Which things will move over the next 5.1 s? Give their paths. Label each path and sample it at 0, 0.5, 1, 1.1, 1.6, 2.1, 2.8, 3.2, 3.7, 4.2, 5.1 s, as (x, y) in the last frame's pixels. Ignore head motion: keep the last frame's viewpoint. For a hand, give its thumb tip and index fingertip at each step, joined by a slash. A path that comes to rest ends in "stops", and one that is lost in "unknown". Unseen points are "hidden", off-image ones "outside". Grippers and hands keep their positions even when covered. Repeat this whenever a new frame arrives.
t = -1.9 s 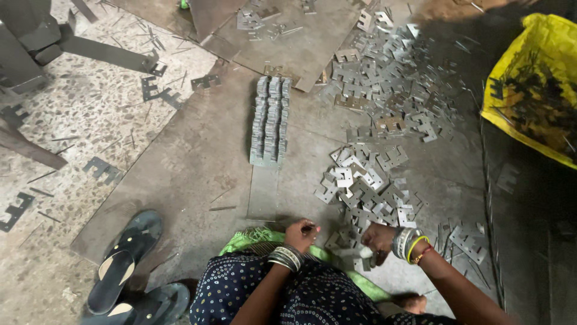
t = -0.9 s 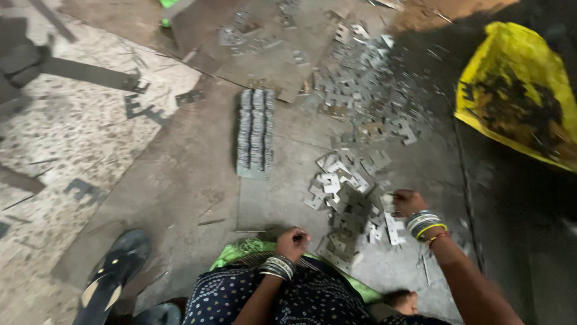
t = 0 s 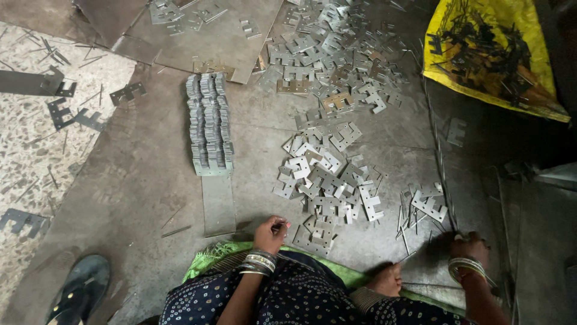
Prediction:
long twisted metal wire rod: (439, 158) (441, 160) (438, 134) (435, 130) (375, 157) (371, 149) (388, 223) (401, 204) (382, 104) (381, 155) (413, 195)
left hand: (289, 223)/(285, 223) (291, 224)/(287, 223) (291, 225)/(287, 223) (291, 226)/(287, 224) (294, 225)/(290, 223) (294, 225)/(290, 222) (301, 230)/(295, 225) (295, 225)/(289, 222) (297, 148)/(295, 144) (298, 138)/(299, 138) (281, 153)/(275, 143)
right hand: (455, 235)/(467, 232) (454, 222)/(449, 219) (454, 155)/(453, 147) (447, 149)/(445, 142) (401, 195)/(399, 182) (402, 182)/(392, 169) (444, 311)/(443, 298) (450, 295)/(452, 280) (420, 161)/(415, 150) (419, 220)/(413, 209) (404, 275)/(406, 273)

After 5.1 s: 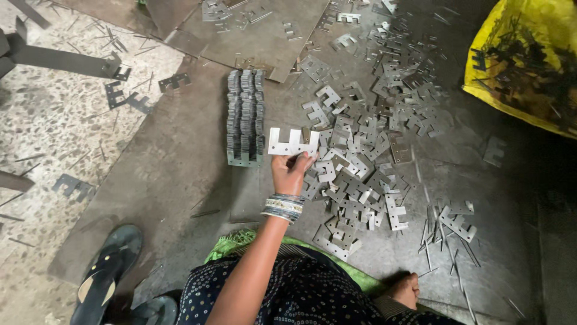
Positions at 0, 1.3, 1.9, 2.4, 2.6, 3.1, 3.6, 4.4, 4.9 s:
long twisted metal wire rod: (433, 208) (465, 200) (460, 189) stops
small bunch of E-shaped metal plates: (294, 143) (307, 208) (308, 212) (327, 237) (322, 233) (328, 234) (324, 246) (311, 245) (309, 241)
silver E-shaped metal plate: (396, 212) (396, 212) (396, 212) (396, 212) (396, 212) (396, 212) (399, 225) hidden hidden
left hand: (306, 154)/(301, 144) (312, 214)/(311, 213) (310, 218)/(311, 219) (327, 238)/(325, 238) (323, 236)/(322, 234) (327, 233)/(327, 236) (332, 242)/(332, 232) (312, 235)/(309, 220) (291, 219)/(317, 223)
right hand: (416, 291)/(418, 290) (472, 309)/(472, 298) (382, 223)/(376, 205) (362, 233)/(357, 222) (352, 243)/(348, 235) (356, 243)/(350, 234) (396, 227)/(405, 215) (358, 205)/(356, 197) (357, 217)/(347, 204)

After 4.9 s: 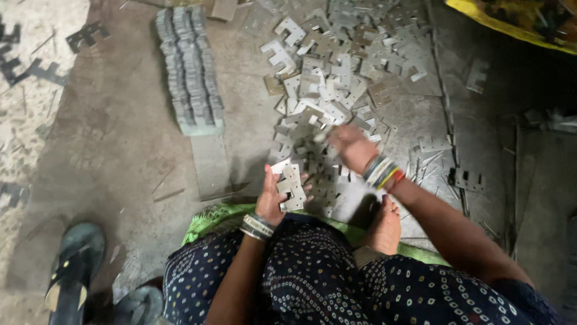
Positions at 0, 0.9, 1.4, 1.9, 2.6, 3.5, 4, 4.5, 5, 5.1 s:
left hand: (266, 167)/(296, 166) (264, 170)/(292, 165) (265, 167)/(285, 158) (273, 169)/(283, 160) (268, 163)/(292, 165) (290, 176)/(287, 166) (272, 169)/(294, 167) (262, 163)/(289, 162) (285, 171)/(286, 161) (285, 171)/(287, 161)
right hand: (338, 154)/(326, 142) (352, 153)/(350, 140) (337, 148)/(336, 140) (341, 167)/(340, 151) (341, 192)/(322, 181) (337, 175)/(321, 171) (331, 144)/(345, 123) (339, 149)/(342, 131) (356, 163)/(361, 154) (359, 159)/(359, 150)

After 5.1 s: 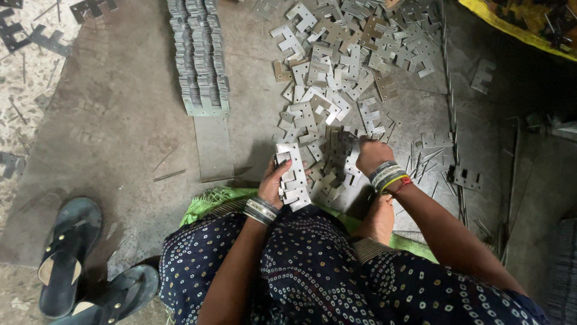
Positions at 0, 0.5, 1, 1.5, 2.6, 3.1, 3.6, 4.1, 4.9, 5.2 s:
small bunch of E-shaped metal plates: (292, 176) (293, 172) (290, 174) (291, 173) (283, 174) (287, 176) (288, 173) (292, 174) (283, 173) (279, 173)
silver E-shaped metal plate: hidden hidden hidden hidden hidden hidden hidden (337, 148) (248, 83) (248, 83)
left hand: (289, 162)/(291, 152) (275, 152)/(301, 156) (267, 152)/(296, 153) (269, 150)/(295, 154) (261, 152)/(289, 154) (260, 151)/(295, 154) (269, 149)/(294, 152) (276, 151)/(300, 155) (282, 159)/(290, 160) (278, 158)/(286, 159)
right hand: (362, 155)/(362, 146) (344, 179)/(352, 163) (348, 171)/(346, 164) (330, 172)/(326, 160) (364, 159)/(363, 141) (358, 155)/(351, 137) (360, 155)/(353, 139) (359, 147)/(352, 139) (352, 152)/(335, 143) (375, 160)/(366, 147)

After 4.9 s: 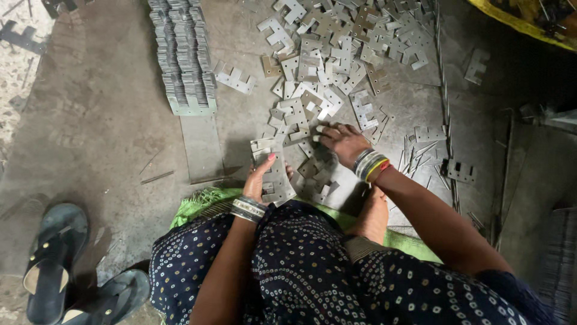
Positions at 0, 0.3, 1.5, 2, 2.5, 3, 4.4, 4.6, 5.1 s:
small bunch of E-shaped metal plates: (273, 171) (270, 170) (287, 168) (292, 169) (284, 171) (282, 165) (275, 167) (272, 169) (281, 169)
grey E-shaped metal plate: (363, 109) (363, 109) (363, 109) (363, 109) (364, 107) (327, 146) hidden hidden hidden
left hand: (272, 156)/(280, 157) (268, 155)/(276, 156) (288, 156)/(294, 154) (279, 149)/(297, 153) (275, 152)/(292, 156) (277, 157)/(284, 152) (266, 151)/(278, 150) stops
right hand: (343, 148)/(326, 139) (366, 155)/(357, 142) (365, 161)/(366, 139) (347, 168)/(340, 156) (368, 124)/(380, 110) (358, 141)/(358, 132) (333, 169)/(340, 156) (321, 179)/(327, 161) (347, 149)/(349, 143)

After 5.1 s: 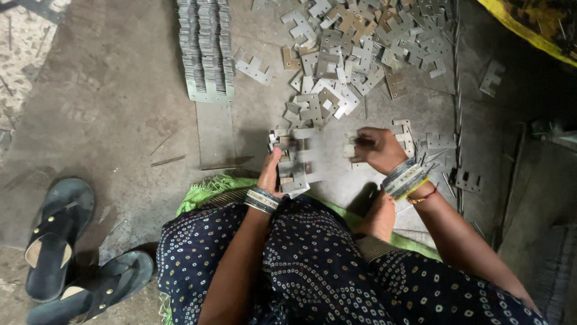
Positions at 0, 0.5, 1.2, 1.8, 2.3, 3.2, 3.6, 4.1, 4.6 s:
small bunch of E-shaped metal plates: (290, 164) (287, 166) (286, 168) (277, 161) (280, 154) (295, 158) (296, 159) (302, 163) (301, 163)
left hand: (277, 148)/(292, 146) (259, 145)/(294, 146) (284, 158)/(296, 153) (271, 150)/(285, 149) (265, 148)/(281, 138) (295, 153)/(301, 146) (295, 149)/(306, 147) (289, 145)/(310, 148) (289, 144)/(309, 147)
right hand: (358, 150)/(360, 144) (363, 156)/(369, 148) (322, 117)/(322, 91) (271, 91)/(264, 71) (306, 114)/(302, 87) (357, 142)/(372, 126) (366, 144)/(375, 131) (355, 154)/(339, 141) (365, 146)/(354, 136)

